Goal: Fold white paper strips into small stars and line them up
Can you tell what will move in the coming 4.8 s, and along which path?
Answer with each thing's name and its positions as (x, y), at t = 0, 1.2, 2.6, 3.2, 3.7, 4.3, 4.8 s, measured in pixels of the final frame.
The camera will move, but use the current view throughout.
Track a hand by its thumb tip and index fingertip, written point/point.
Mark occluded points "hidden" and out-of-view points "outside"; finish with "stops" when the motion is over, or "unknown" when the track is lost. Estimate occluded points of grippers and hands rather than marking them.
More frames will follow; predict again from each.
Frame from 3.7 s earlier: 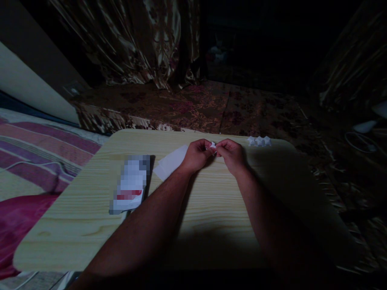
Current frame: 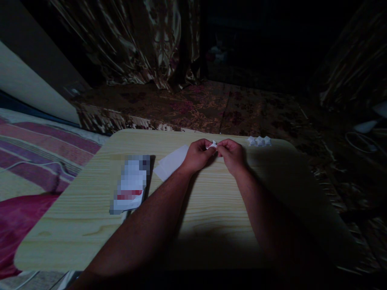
left hand: (217, 148)/(213, 149) (218, 151)/(213, 146) (218, 153)/(213, 147) (218, 153)/(213, 147) (216, 152)/(211, 143) stops

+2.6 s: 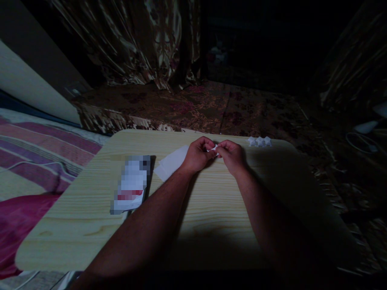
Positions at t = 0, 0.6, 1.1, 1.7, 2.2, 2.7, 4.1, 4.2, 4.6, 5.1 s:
left hand: (219, 153)/(213, 147) (218, 153)/(214, 147) (217, 152)/(212, 143) (217, 151)/(211, 141) (215, 151)/(211, 141) (214, 150)/(211, 142) (212, 147)/(207, 139) (212, 146)/(207, 139) (212, 147)/(208, 139) (213, 148)/(210, 140)

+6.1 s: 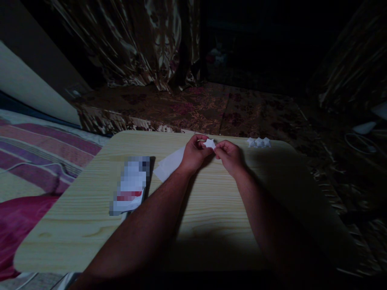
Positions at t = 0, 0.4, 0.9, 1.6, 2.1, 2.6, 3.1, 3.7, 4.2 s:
white paper star: (210, 143) (212, 141) (214, 144) (213, 145) (213, 145) (215, 149) (216, 152) (215, 151) (213, 149)
left hand: (214, 150)/(208, 139) (216, 149)/(210, 144) (214, 147)/(211, 148) (213, 148)/(210, 148) (211, 145)/(209, 143) (212, 147)/(212, 146) (214, 148)/(213, 148) (214, 148)/(212, 148) (210, 147)/(210, 147)
right hand: (214, 149)/(216, 150) (215, 147)/(217, 148) (221, 142)/(220, 144) (220, 142)/(220, 145) (219, 147)/(219, 148) (220, 144)/(220, 146) (221, 146)/(220, 148) (221, 147)/(221, 150) (218, 149)/(218, 141)

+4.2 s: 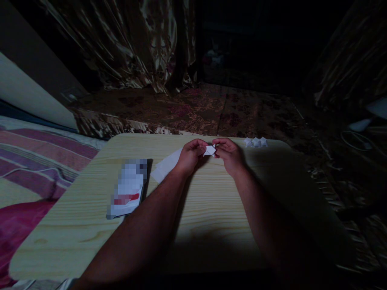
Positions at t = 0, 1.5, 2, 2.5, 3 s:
white paper star: (210, 150) (206, 146) (209, 141) (210, 141) (214, 139)
right hand: (215, 150)/(215, 142) (210, 150)/(212, 150) (212, 147)/(214, 147) (214, 146)/(214, 147) (217, 143)/(217, 145)

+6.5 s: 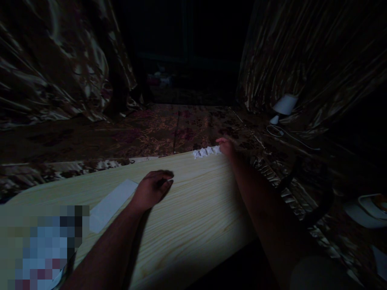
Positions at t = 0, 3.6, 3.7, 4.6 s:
white paper strip: (112, 206) (112, 206) (112, 206) (126, 191)
left hand: (172, 182)/(173, 179) (171, 184)/(175, 181) (171, 184)/(175, 181) (117, 202)/(114, 197)
right hand: (220, 144)/(215, 142) (205, 159)/(201, 157) (202, 160)/(199, 158) (172, 174)/(170, 175)

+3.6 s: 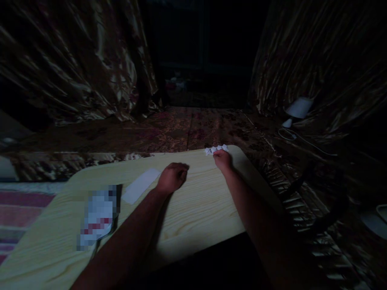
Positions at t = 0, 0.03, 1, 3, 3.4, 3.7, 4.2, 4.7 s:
white paper strip: (141, 185) (141, 185) (149, 178) (146, 175) (150, 171) (160, 167) (172, 167) (171, 171)
left hand: (186, 173)/(189, 172) (186, 173)/(189, 172) (145, 184)/(142, 180) (144, 181)/(140, 172) (144, 173)/(143, 171) (155, 167)/(155, 165) (167, 168)/(168, 168) (163, 167)/(164, 165)
right hand: (215, 155)/(212, 154) (212, 156)/(209, 155) (187, 166)/(185, 167) unknown

